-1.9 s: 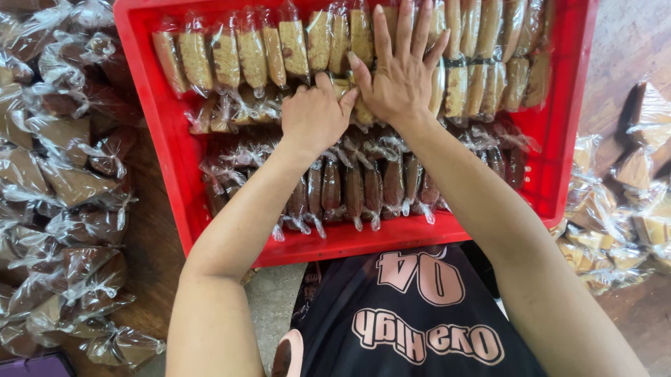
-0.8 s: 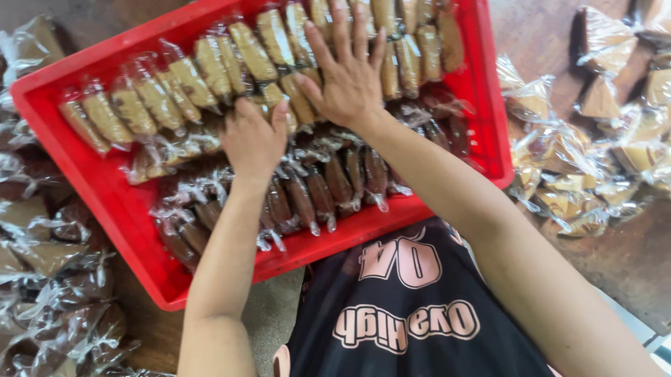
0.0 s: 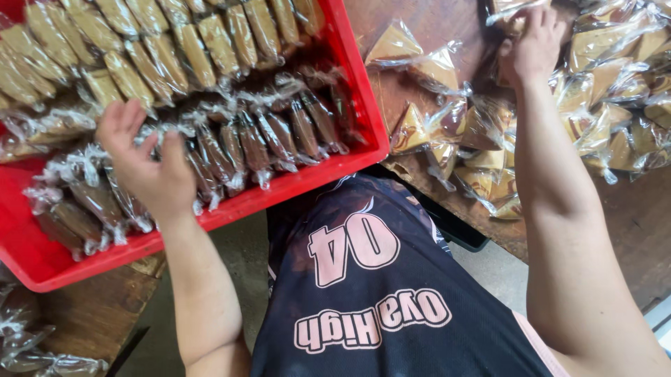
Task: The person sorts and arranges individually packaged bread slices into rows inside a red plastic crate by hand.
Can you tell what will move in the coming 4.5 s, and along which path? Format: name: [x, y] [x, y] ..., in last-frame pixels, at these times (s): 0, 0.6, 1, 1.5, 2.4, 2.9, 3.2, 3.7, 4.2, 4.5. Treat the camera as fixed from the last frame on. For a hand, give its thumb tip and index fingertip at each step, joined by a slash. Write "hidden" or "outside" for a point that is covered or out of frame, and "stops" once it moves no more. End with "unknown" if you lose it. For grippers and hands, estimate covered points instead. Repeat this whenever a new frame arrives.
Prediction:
wrapped yellow bread slice: [516, 47] [455, 80] [432, 111] [429, 111] [430, 114] [429, 135] [422, 121] [456, 138] [445, 143] [420, 188]
wrapped marbled yellow bread slice: hidden hidden [483, 130] [483, 123] [495, 106] [469, 92] [466, 97] [497, 112] [440, 172] [414, 212]
left hand: [172, 133]/[121, 108] [433, 136]/[443, 85] [432, 126]/[433, 92] [433, 125]/[431, 84] [431, 127]/[432, 94] [430, 150]/[432, 118] [426, 137]/[425, 105] [455, 150]/[457, 115] [440, 157]/[453, 121] [422, 208]/[418, 137]
right hand: [511, 44]/[523, 16] [472, 89]/[464, 87] [519, 102]/[521, 105] [471, 123]/[492, 121] [439, 116]/[467, 104] [476, 113]/[487, 91] [478, 122]/[479, 102] [494, 150]/[494, 119] [431, 199]/[431, 156] [432, 219]/[422, 191]

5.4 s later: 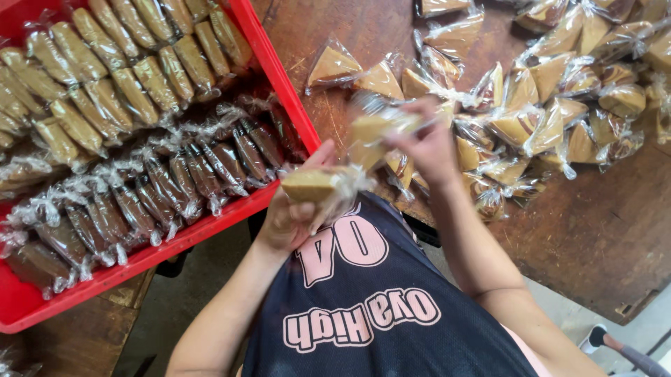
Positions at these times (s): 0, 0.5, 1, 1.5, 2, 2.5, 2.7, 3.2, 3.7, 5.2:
wrapped yellow bread slice: [311, 186] [331, 239] [339, 239] [55, 203] outside outside outside outside [10, 193] [36, 172]
wrapped marbled yellow bread slice: [325, 209] [344, 224] [343, 215] hidden hidden hidden hidden outside outside outside
wrapped golden bread slice: [377, 134] [348, 214] [319, 199] hidden hidden hidden hidden hidden hidden hidden
wrapped golden bread wedge: hidden [547, 15] [505, 22] [427, 58] outside outside outside stops
left hand: [319, 213]/[335, 150] [305, 265]/[337, 200] [311, 271]/[314, 205] [4, 241]/[24, 187] outside outside outside outside outside outside
right hand: [386, 137]/[400, 110] outside [497, 4]/outside [449, 60]/[415, 47] [16, 188]/[24, 162] outside outside outside [10, 262]/[11, 237] [22, 176]/outside

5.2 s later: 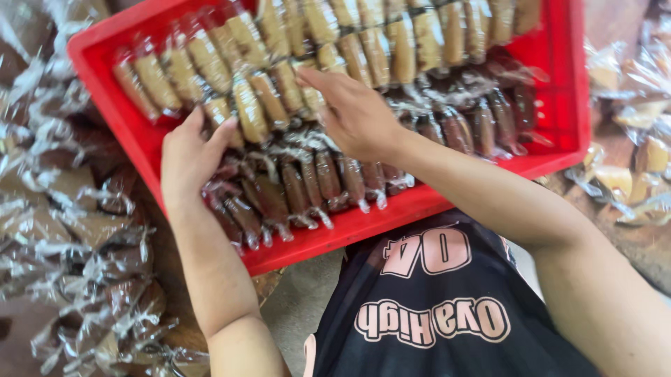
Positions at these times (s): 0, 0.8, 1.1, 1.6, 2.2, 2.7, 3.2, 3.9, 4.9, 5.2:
wrapped marbled yellow bread slice: [222, 120] [253, 118] [253, 118] [253, 118] [253, 118] [253, 118] [253, 118] hidden hidden hidden
wrapped yellow bread slice: hidden outside outside outside [656, 185] [364, 179] [224, 116] [224, 143] stops
wrapped tan bread slice: hidden hidden hidden hidden outside hidden hidden [205, 151] stops
left hand: [232, 121]/[215, 109] [639, 144]/outside outside outside [629, 190]/[613, 159] [365, 180]/[334, 161] [252, 112]/[214, 110] [285, 194]/[245, 177] [264, 95]/[218, 64] [263, 99]/[214, 66]
right hand: [333, 111]/[309, 67] outside outside outside outside unknown

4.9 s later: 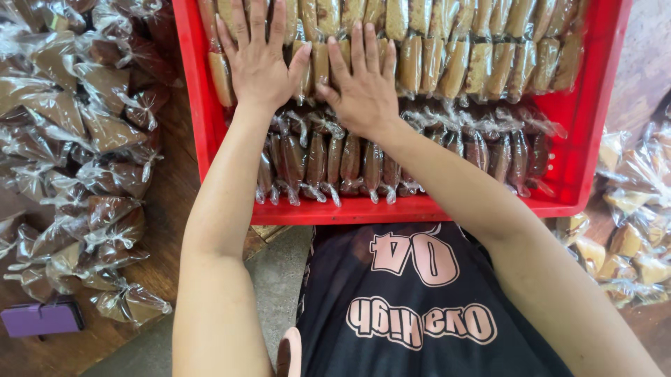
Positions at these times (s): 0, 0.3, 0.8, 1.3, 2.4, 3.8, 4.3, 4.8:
wrapped chocolate bread slice: hidden hidden hidden hidden hidden [108, 96] [173, 173] [309, 198]
left hand: [309, 46]/outside [307, 49]/outside [311, 54]/outside [332, 27]/outside [294, 99]/[257, 55] [154, 131]/[135, 101] [150, 179]/[153, 160] [249, 185]/[249, 172]
right hand: [323, 84]/[338, 37] [315, 91]/[331, 38] [376, 45]/outside [414, 31]/outside [356, 36]/outside [267, 146]/[263, 123] [232, 228]/[219, 195] [292, 211]/[300, 190]

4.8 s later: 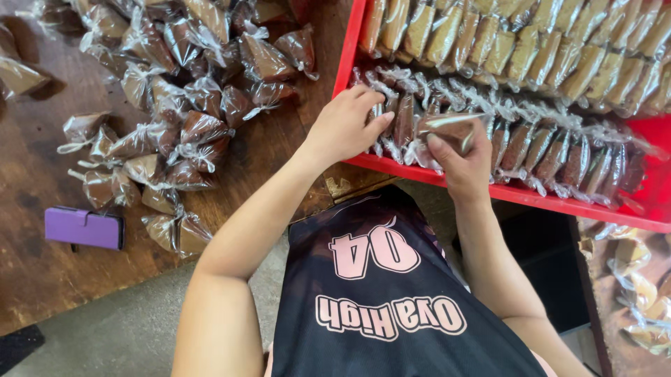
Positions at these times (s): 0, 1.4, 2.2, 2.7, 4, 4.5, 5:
wrapped chocolate bread slice: [449, 132] [477, 122] [451, 121] [376, 72] [362, 71] stops
left hand: [386, 112]/[381, 106] [417, 131]/[403, 81] [414, 102]/[380, 81] [398, 142]/[381, 100] [465, 81]/[459, 76] [467, 101]/[459, 95] [561, 109]/[548, 90]
right hand: [426, 142]/[439, 124] [481, 112]/[487, 104] [476, 102]/[463, 99] [382, 56]/[381, 55] [474, 80]/[482, 90] [478, 98]/[482, 98] [564, 115]/[563, 93]

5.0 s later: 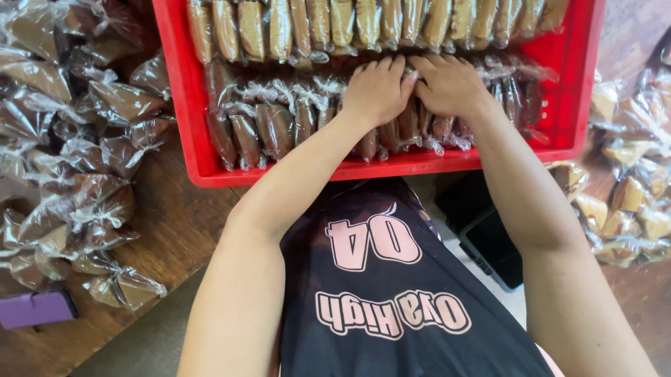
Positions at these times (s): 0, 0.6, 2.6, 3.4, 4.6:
wrapped chocolate bread slice: hidden hidden outside [513, 114] hidden
left hand: [412, 77]/[399, 58] [417, 86]/[400, 77] [503, 141]/[502, 117] [482, 135]/[487, 115] [476, 123]/[459, 69]
right hand: [418, 81]/[414, 57] [422, 105]/[422, 79] outside [515, 114]/[516, 94] [467, 93]/[483, 64]

